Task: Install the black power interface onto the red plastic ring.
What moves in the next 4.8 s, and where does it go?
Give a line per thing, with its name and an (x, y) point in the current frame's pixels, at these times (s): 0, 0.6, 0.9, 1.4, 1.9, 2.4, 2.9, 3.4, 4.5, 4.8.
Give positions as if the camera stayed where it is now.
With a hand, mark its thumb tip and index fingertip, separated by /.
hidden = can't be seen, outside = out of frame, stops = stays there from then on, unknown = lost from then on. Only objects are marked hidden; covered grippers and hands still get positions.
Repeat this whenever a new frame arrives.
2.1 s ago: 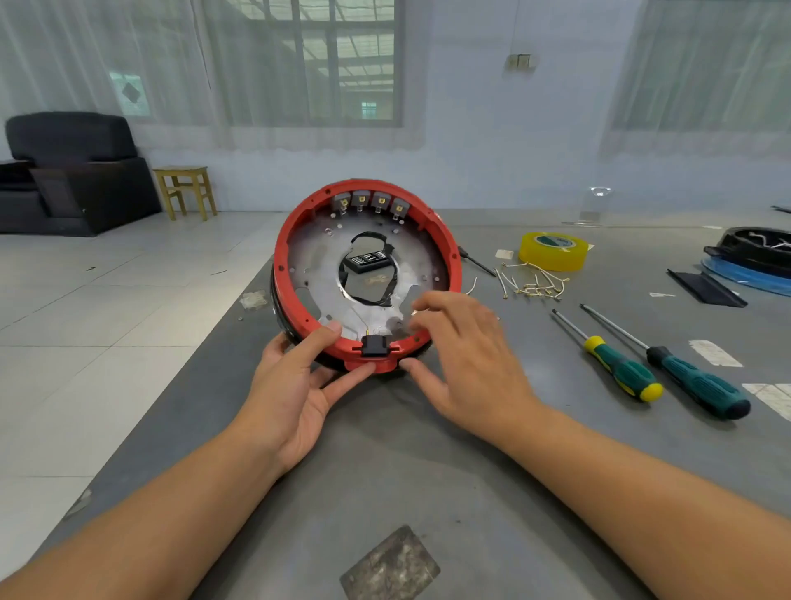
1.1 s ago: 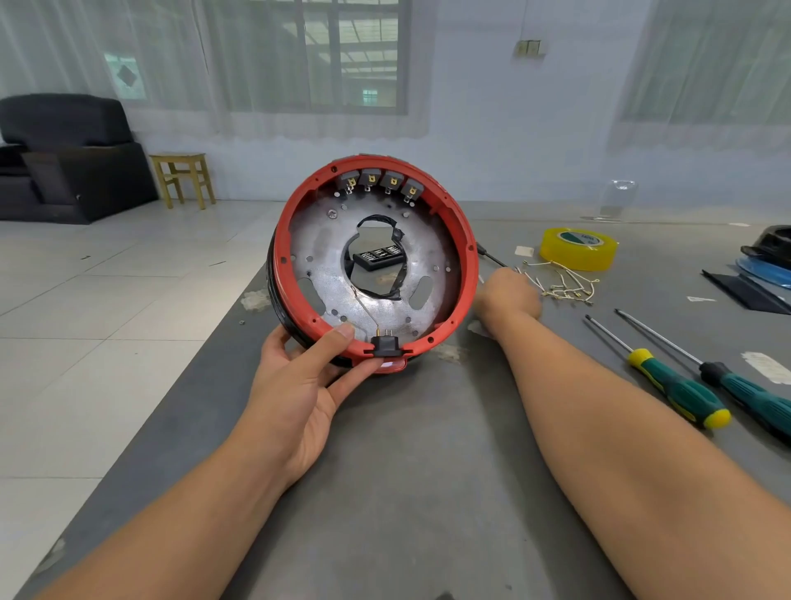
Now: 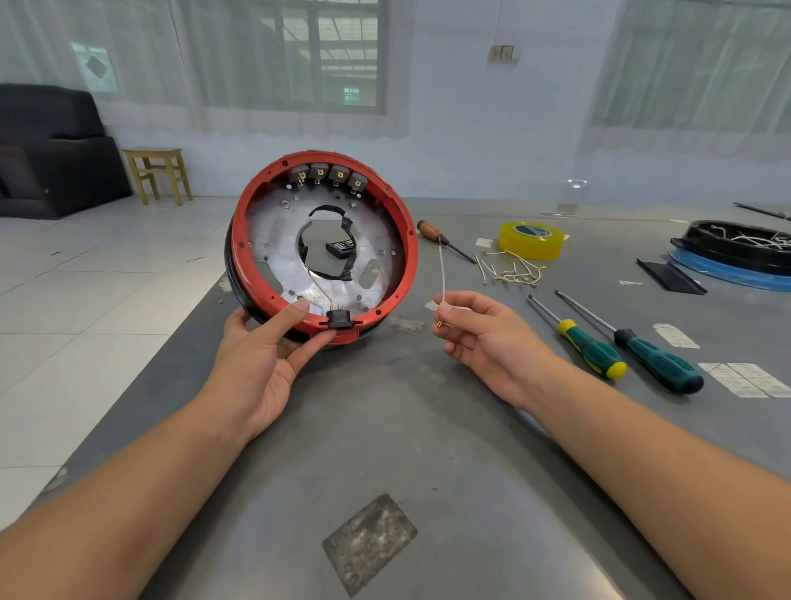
red plastic ring housing with black base: (323, 249) (331, 248) (356, 254) (372, 251) (381, 251) (385, 253) (380, 252) (379, 251) (368, 251) (366, 252)
short white wire with brass terminals: (442, 280) (424, 294) (418, 291) (410, 264) (406, 279) (401, 286) (395, 287) (396, 288) (363, 284) (354, 293)
left hand: (307, 302)/(287, 292) (317, 312)/(290, 294) (340, 320)/(307, 297) (349, 329)/(313, 295) (357, 332)/(313, 292) (360, 336)/(317, 290) (355, 334)/(312, 300) (357, 334)/(312, 297) (346, 327)/(309, 299) (344, 327)/(308, 300)
right hand: (437, 310)/(432, 301) (413, 320)/(415, 314) (399, 321)/(407, 309) (392, 301)/(396, 291) (389, 304)/(395, 298) (384, 312)/(393, 308) (380, 315)/(387, 311) (394, 307)/(391, 316) (380, 314)/(376, 313) (384, 316)/(377, 315)

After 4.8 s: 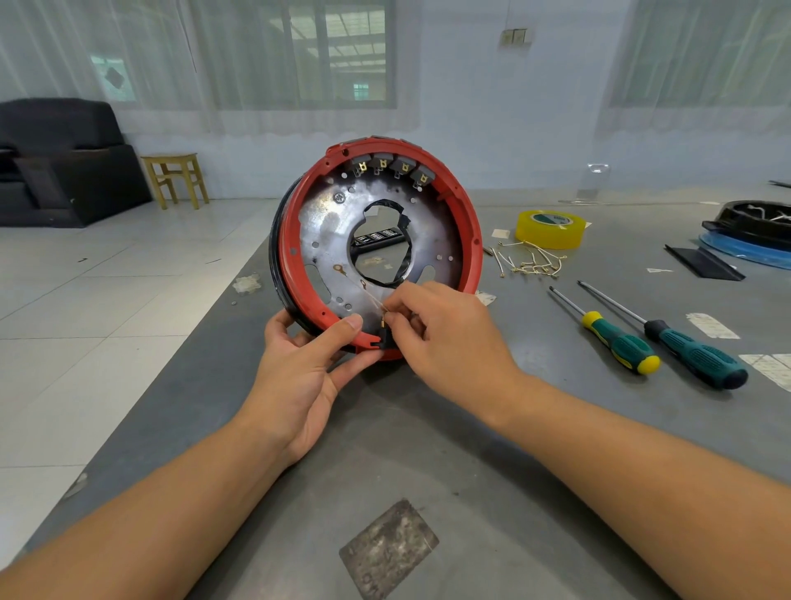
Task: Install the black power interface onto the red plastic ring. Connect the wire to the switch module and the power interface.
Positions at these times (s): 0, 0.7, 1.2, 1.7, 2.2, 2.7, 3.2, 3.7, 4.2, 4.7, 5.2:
red plastic ring housing with black base: (377, 247) (378, 262) (391, 313) (389, 309) (391, 306) (393, 307) (388, 307) stops
short white wire with brass terminals: (366, 291) (364, 275) (369, 291) (355, 271) hidden hidden hidden (355, 284) stops
long white wire harness with several brass terminals: (530, 259) (530, 259) (530, 259) (530, 259) (530, 259) (530, 259) (530, 259) (530, 259) (530, 259) (553, 259) (573, 249)
left hand: (357, 326)/(320, 299) (350, 307)/(317, 297) (342, 309)/(330, 359) (380, 325)/(397, 300) (382, 324)/(380, 317) (381, 325)/(381, 319) (384, 331)/(385, 319) (454, 316)/(471, 290) (540, 296)/(528, 277) (541, 294)/(525, 281) (530, 263)/(509, 266)
right hand: (398, 313)/(391, 312) (418, 335)/(420, 320) (421, 343)/(421, 324) (423, 345)/(425, 324) (423, 342)/(425, 322) (422, 345)/(425, 326) (420, 343)/(421, 319) (544, 254)/(537, 250) (566, 262)/(568, 258) (549, 264)/(559, 263) (559, 241)/(563, 242)

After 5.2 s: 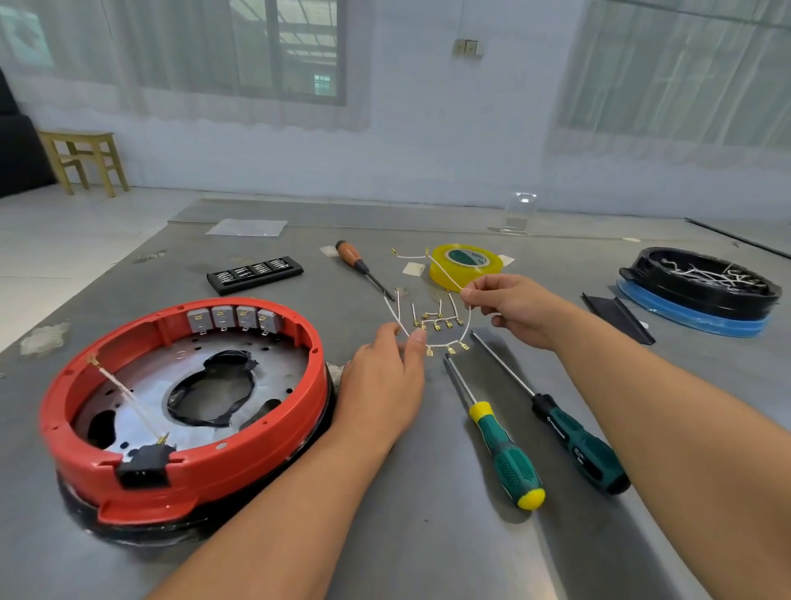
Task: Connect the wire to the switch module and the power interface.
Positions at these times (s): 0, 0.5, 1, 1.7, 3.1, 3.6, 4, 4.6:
red plastic ring housing with black base: (189, 406) (189, 406) (189, 406) (189, 406) (189, 406) (189, 406) (189, 406) (179, 419)
long white wire harness with several brass terminals: (468, 315) (467, 331) (296, 360) (266, 370) (284, 329) (279, 279) (266, 306) (261, 311)
left hand: (417, 331)/(399, 327) (405, 372)/(405, 367) (165, 366)/(158, 370) (111, 374)/(111, 363) (172, 215)/(169, 213) (127, 255)/(118, 256) (174, 314)/(156, 319) (145, 400)/(132, 408)
right hand: (461, 297)/(464, 299) (450, 281)/(447, 287) (334, 320)/(329, 324) (296, 347)/(290, 337) (269, 345)/(272, 326) (259, 337)/(259, 331) (306, 317)/(279, 328) (295, 368)/(267, 371)

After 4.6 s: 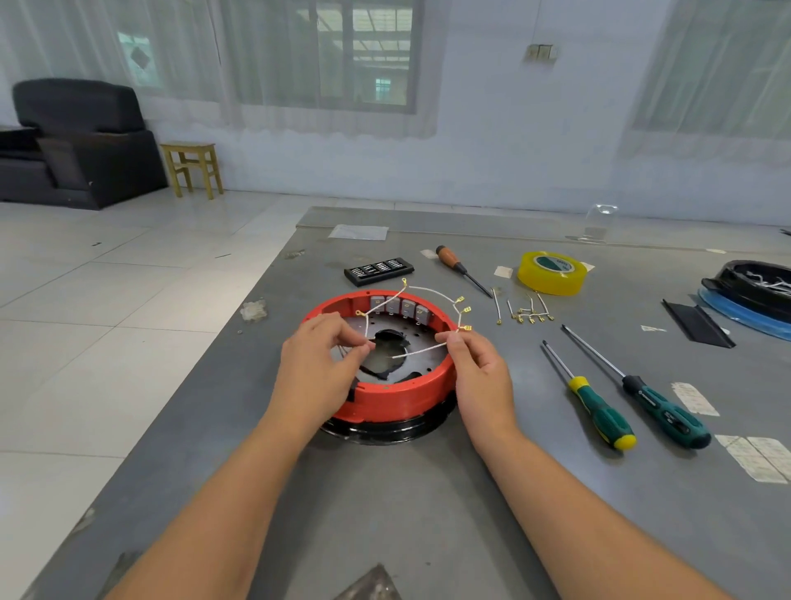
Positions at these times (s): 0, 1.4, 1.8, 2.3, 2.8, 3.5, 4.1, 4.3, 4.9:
red plastic ring housing with black base: (383, 362) (376, 377) stops
long white wire harness with several brass terminals: (442, 296) (437, 309) (444, 296) (427, 328) (428, 330) (430, 333) (431, 336) (434, 339) (444, 349)
left hand: (363, 348)/(362, 351) (327, 319)/(332, 329) (336, 321)/(345, 329) (323, 339)/(336, 332) (336, 343)/(323, 337) (312, 356)/(316, 363) (292, 351)/(300, 342) (297, 355)/(305, 339) (292, 360)/(301, 338)
right hand: (452, 336)/(435, 336) (433, 363)/(421, 382) (424, 356)/(418, 364) (421, 348)/(449, 304) (344, 349)/(333, 341) (329, 346)/(327, 346) (327, 357)/(329, 360) (332, 365)/(333, 369) (328, 370)/(326, 372)

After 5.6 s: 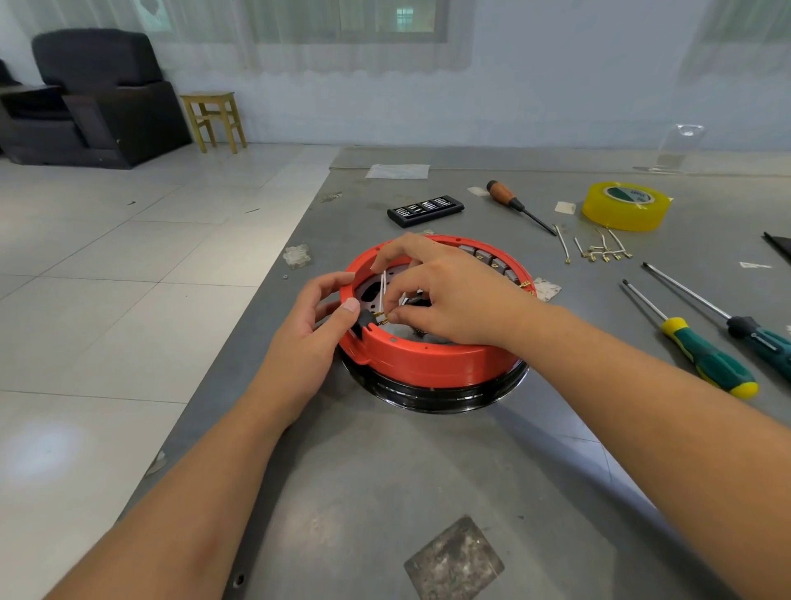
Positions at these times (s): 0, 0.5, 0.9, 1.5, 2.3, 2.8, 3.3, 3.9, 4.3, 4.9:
long white wire harness with several brass terminals: (526, 286) (525, 286) hidden hidden hidden (466, 335) (470, 335) (472, 333) (473, 333) (460, 336)
left hand: (352, 301)/(357, 274) (356, 335)/(353, 277) stops
right hand: (390, 313)/(391, 317) (393, 313)/(391, 317) (393, 312)/(391, 318) (395, 313)/(394, 312) (385, 311)/(383, 305) (415, 301)/(407, 287) (408, 292)/(406, 289) (405, 298)/(414, 308) (416, 290)/(415, 290) (411, 295)/(419, 307)

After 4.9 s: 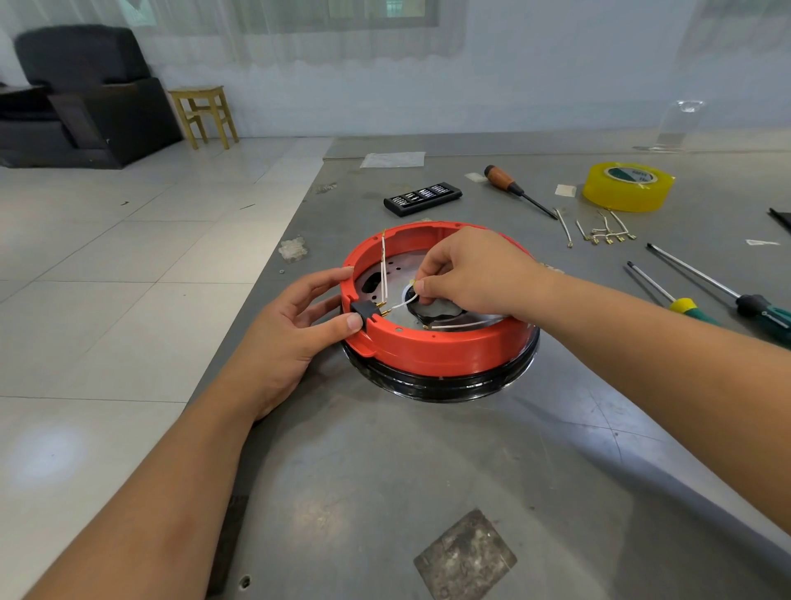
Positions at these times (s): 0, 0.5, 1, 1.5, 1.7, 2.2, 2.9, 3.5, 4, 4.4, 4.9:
red plastic ring housing with black base: (440, 309) (440, 309) (440, 309) (438, 300) (432, 299) (421, 277) (432, 320) (430, 325) (434, 326) (432, 325) (400, 314)
short white wire with brass terminals: (383, 264) (383, 264) (383, 264) (394, 257) (390, 250) (383, 203) (406, 242) (409, 245) (413, 240) stops
long white wire harness with several brass terminals: (463, 325) (464, 326) (462, 264) (494, 262) (492, 265) (486, 261) (480, 306) (469, 317) (473, 270) (489, 279) (462, 286)
left hand: (358, 323)/(351, 271) (359, 324)/(352, 271) (359, 318)/(354, 266) (395, 301)/(338, 301) (381, 288)/(346, 294) (357, 296)/(323, 233) (357, 319)/(329, 259) (357, 291)/(371, 276) (379, 322)/(411, 319) (361, 329)/(392, 273) (317, 272)/(318, 310)
right hand: (412, 284)/(420, 296) (414, 281)/(417, 293) (450, 235)/(441, 234) (534, 238)/(502, 259) (533, 242)/(509, 276) (517, 262)/(524, 259) (509, 298)/(524, 333) (454, 301)/(466, 306) (459, 237)/(463, 266) (460, 243)/(462, 267) (459, 258)/(463, 287)

